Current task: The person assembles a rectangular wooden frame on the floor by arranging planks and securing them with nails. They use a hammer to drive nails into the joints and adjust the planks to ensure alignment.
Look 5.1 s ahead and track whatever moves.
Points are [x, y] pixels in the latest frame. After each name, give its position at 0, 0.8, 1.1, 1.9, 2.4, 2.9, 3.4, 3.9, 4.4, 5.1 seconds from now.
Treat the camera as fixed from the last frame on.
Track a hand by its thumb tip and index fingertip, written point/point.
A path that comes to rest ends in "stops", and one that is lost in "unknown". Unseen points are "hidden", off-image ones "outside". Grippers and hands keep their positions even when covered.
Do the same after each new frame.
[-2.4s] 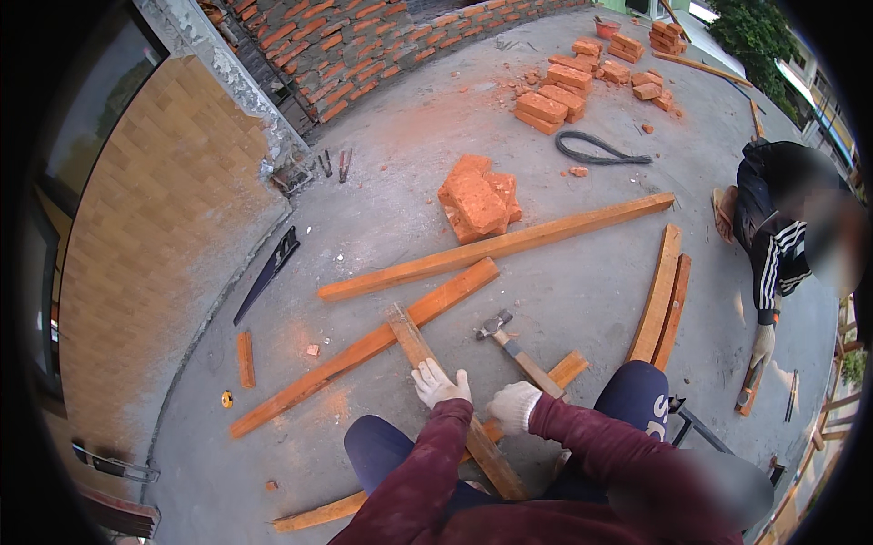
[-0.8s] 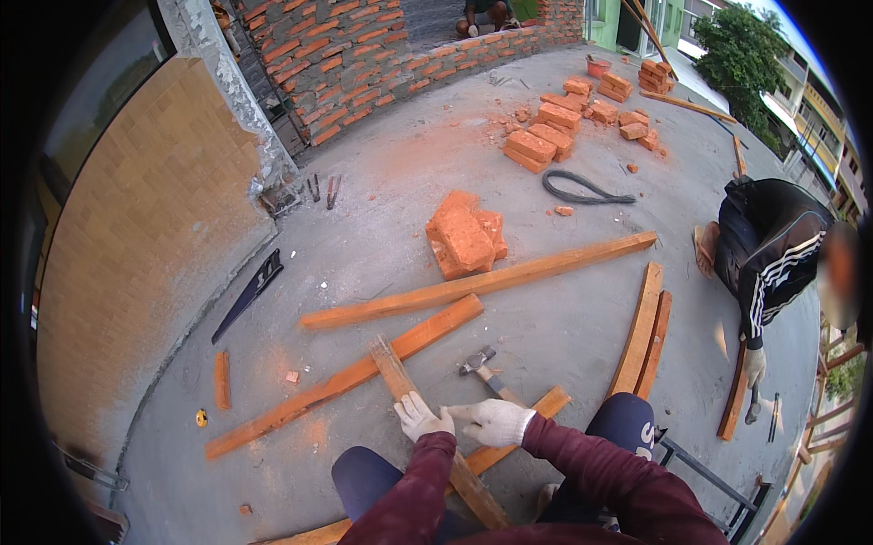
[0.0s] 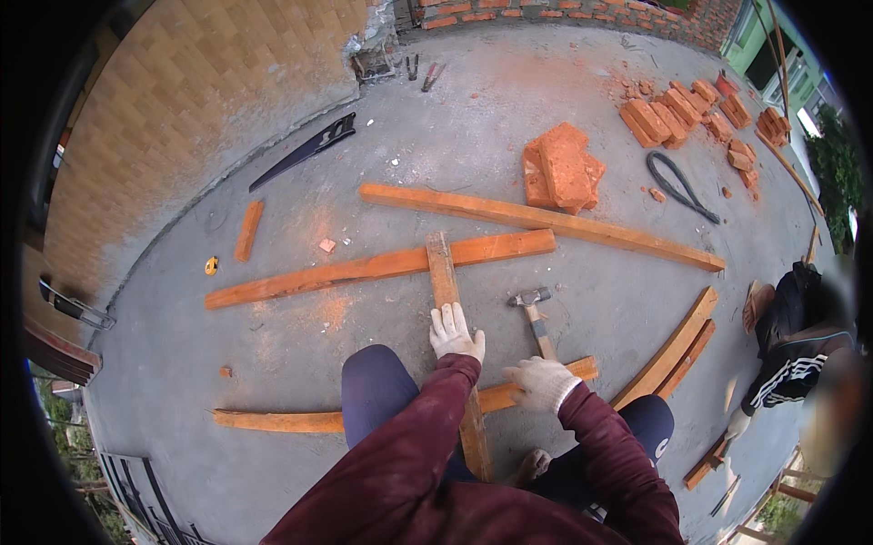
left hand: [479, 333]/[453, 303] [466, 325]/[442, 294] [464, 324]/[441, 293] [460, 321]/[437, 289] [461, 322]/[438, 289] [461, 322]/[438, 288] [460, 322]/[438, 288] [462, 323]/[439, 290] [463, 324]/[441, 290] [469, 325]/[444, 294]
right hand: [520, 391]/[523, 380] [500, 395]/[496, 384] [491, 390]/[490, 381] [479, 385]/[477, 372] [480, 386]/[476, 372] [486, 385]/[481, 371] [483, 385]/[481, 377] [485, 387]/[484, 379] [482, 388]/[483, 379] [502, 399]/[502, 393]

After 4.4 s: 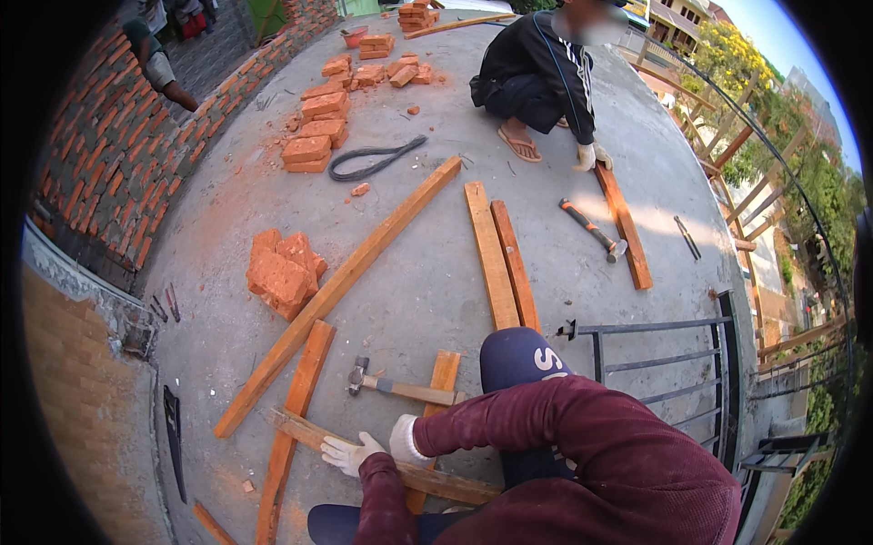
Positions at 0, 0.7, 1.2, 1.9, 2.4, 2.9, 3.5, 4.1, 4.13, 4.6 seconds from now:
right hand: [411, 463]/[408, 456] [427, 456]/[424, 451] [436, 446]/[435, 441] [432, 449]/[427, 445] [428, 449]/[425, 444] [425, 456]/[420, 453] [423, 460]/[419, 455] [428, 450]/[425, 444] [427, 449]/[424, 443] [437, 424]/[434, 418]

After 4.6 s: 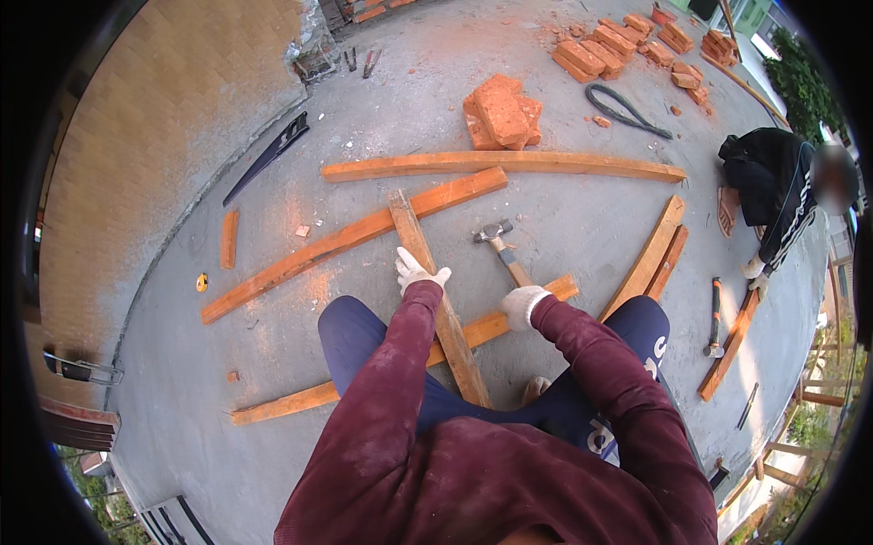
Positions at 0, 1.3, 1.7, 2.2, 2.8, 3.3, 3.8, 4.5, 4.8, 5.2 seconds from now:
weathered wooden plank: [439, 300] [409, 227] stops
left hand: [445, 274]/[395, 249] [478, 252]/[478, 248] [494, 270]/[489, 260] [499, 266]/[495, 258] [489, 257]/[490, 253] [482, 245]/[483, 246] [489, 248]/[490, 250] [511, 290]/[509, 277] stops
right hand: [512, 321]/[512, 316] [502, 326]/[500, 323] [502, 320]/[500, 315] outside [590, 155]/[592, 122] [549, 289]/[550, 270] [555, 300]/[550, 283] [549, 304]/[543, 296] [570, 293]/[567, 287] [681, 212]/[675, 204]

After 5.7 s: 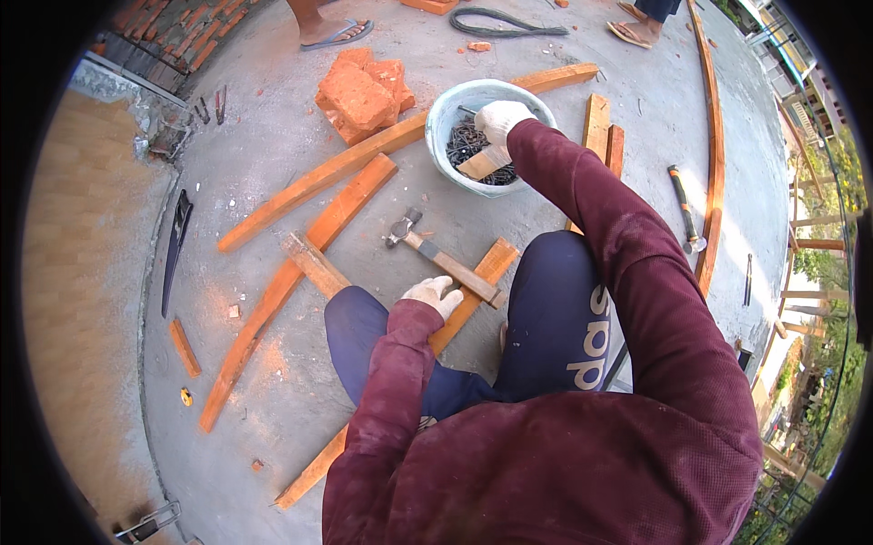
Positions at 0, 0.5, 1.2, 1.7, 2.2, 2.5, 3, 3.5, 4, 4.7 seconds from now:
ball-peen hammer with taped wooden handle: [442, 259] [442, 259] [442, 259] [437, 249] [378, 240] [334, 261] [310, 264] [312, 258] [224, 257] [257, 234]
weathered wooden plank: [319, 268] [319, 268] [319, 268] [319, 268] [319, 268] [319, 268] [319, 268] [319, 268] [361, 295] [350, 290]
metal nail: [468, 110] [402, 160] [234, 343] [257, 297] [259, 287] [258, 286] [255, 294] [255, 301] [244, 312] [244, 312]
left hand: [458, 292]/[445, 279] [464, 291]/[452, 278] [346, 240]/[338, 229] [291, 263]/[288, 262] [304, 255]/[303, 252] [306, 251]/[304, 248] [314, 246]/[306, 245] [310, 249]/[301, 250] [341, 280]/[360, 290] [339, 283]/[361, 289]
right hand: [492, 133]/[485, 129] [462, 135]/[462, 136] [357, 233]/[352, 241] [456, 273]/[448, 230] [397, 261]/[401, 255] [356, 274]/[363, 250] [336, 264]/[336, 243] [340, 259]/[347, 245] [273, 263]/[268, 231] [282, 250]/[286, 250]

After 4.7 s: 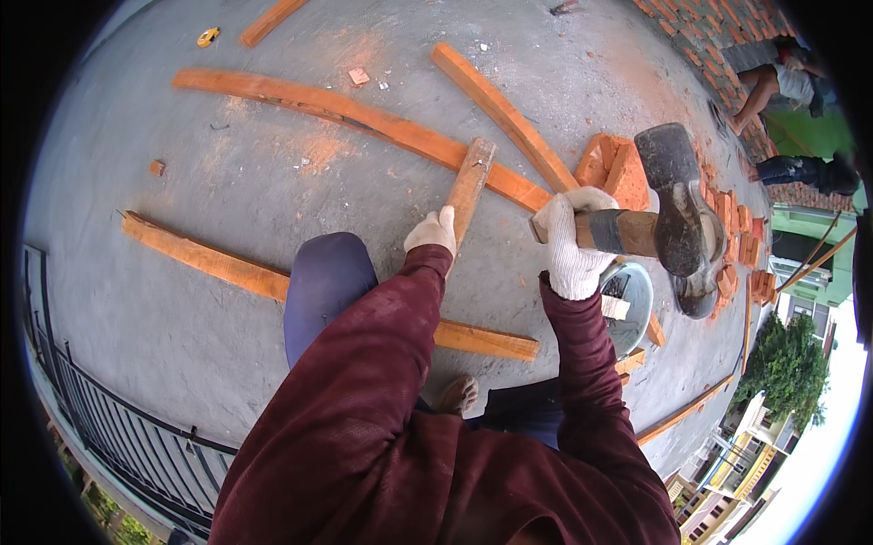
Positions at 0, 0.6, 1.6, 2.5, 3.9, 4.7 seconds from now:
ball-peen hammer with taped wooden handle: [628, 232] [683, 208] [632, 179] [552, 211] [527, 212] [741, 157]
weathered wooden plank: [456, 229] [458, 228] [456, 232] [465, 238] [459, 237] [453, 246]
right hand: [554, 201]/[556, 207] [597, 167]/[597, 168] [567, 210]/[566, 198] [527, 226]/[530, 217] [511, 241]/[511, 237] [645, 156]/[647, 135]

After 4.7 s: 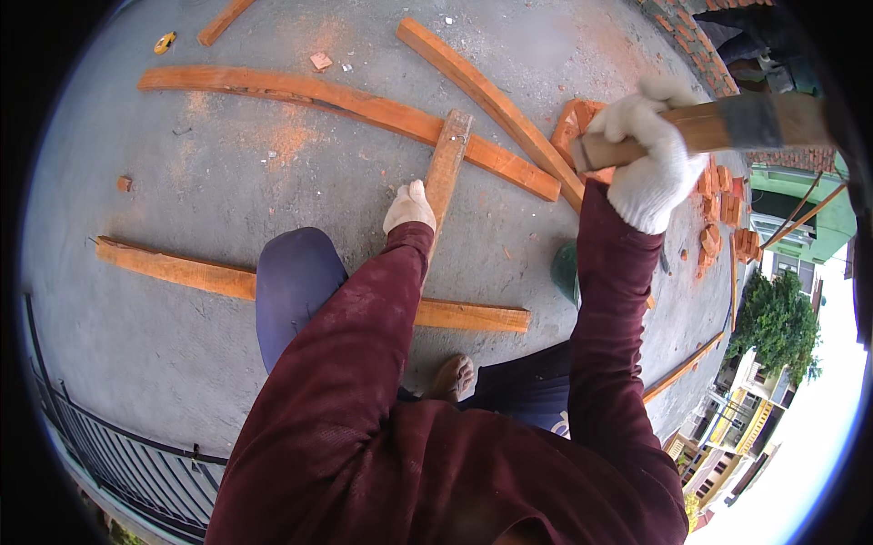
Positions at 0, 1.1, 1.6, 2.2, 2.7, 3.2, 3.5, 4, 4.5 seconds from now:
ball-peen hammer with taped wooden handle: [737, 123] [538, 146] [493, 191] [506, 171] [525, 250] [518, 235] [528, 240] stops
weathered wooden plank: [435, 225] [436, 227] [439, 233] [426, 252] [419, 256] stops
orange wooden plank with splintered end: [250, 283] [250, 283] [250, 283] [250, 283] [250, 283] [339, 297] [347, 301] [337, 320] [330, 316]
left hand: [418, 177]/[413, 192] [416, 177]/[411, 191] [424, 180]/[417, 194] [422, 173]/[415, 186] [352, 217]/[339, 193] [293, 304]/[311, 264] [288, 306]/[307, 269] [276, 323]/[294, 286] [282, 320]/[297, 282]
right hand: [639, 120]/[639, 100] [511, 190]/[509, 183] [478, 232]/[479, 228] [504, 224]/[504, 222] [532, 284]/[546, 273] [508, 266]/[521, 239] [528, 274]/[535, 249] [474, 365]/[478, 332] [535, 392]/[548, 369]

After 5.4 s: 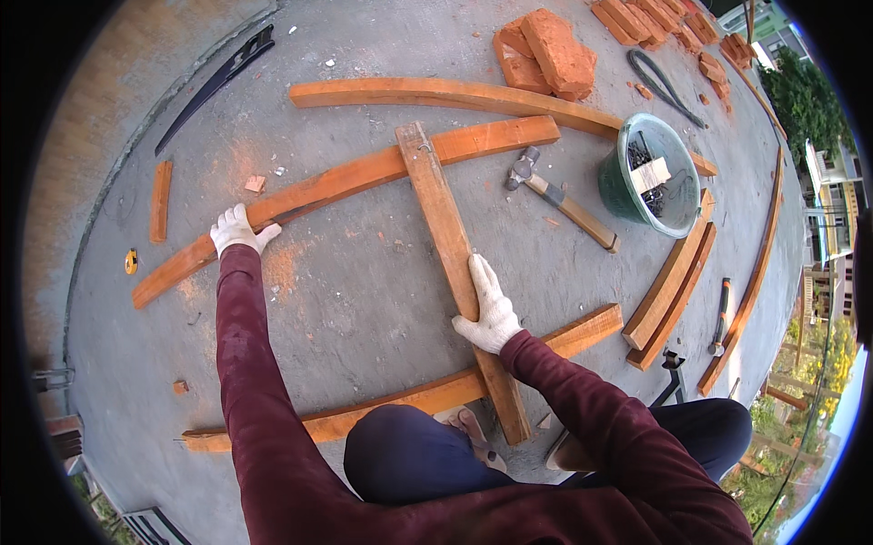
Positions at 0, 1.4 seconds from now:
weathered wooden plank: [465, 279] [466, 306]
orange wooden plank with dark streak: [338, 181] [373, 188]
left hand: [277, 230]/[240, 206] [358, 365]/[331, 311]

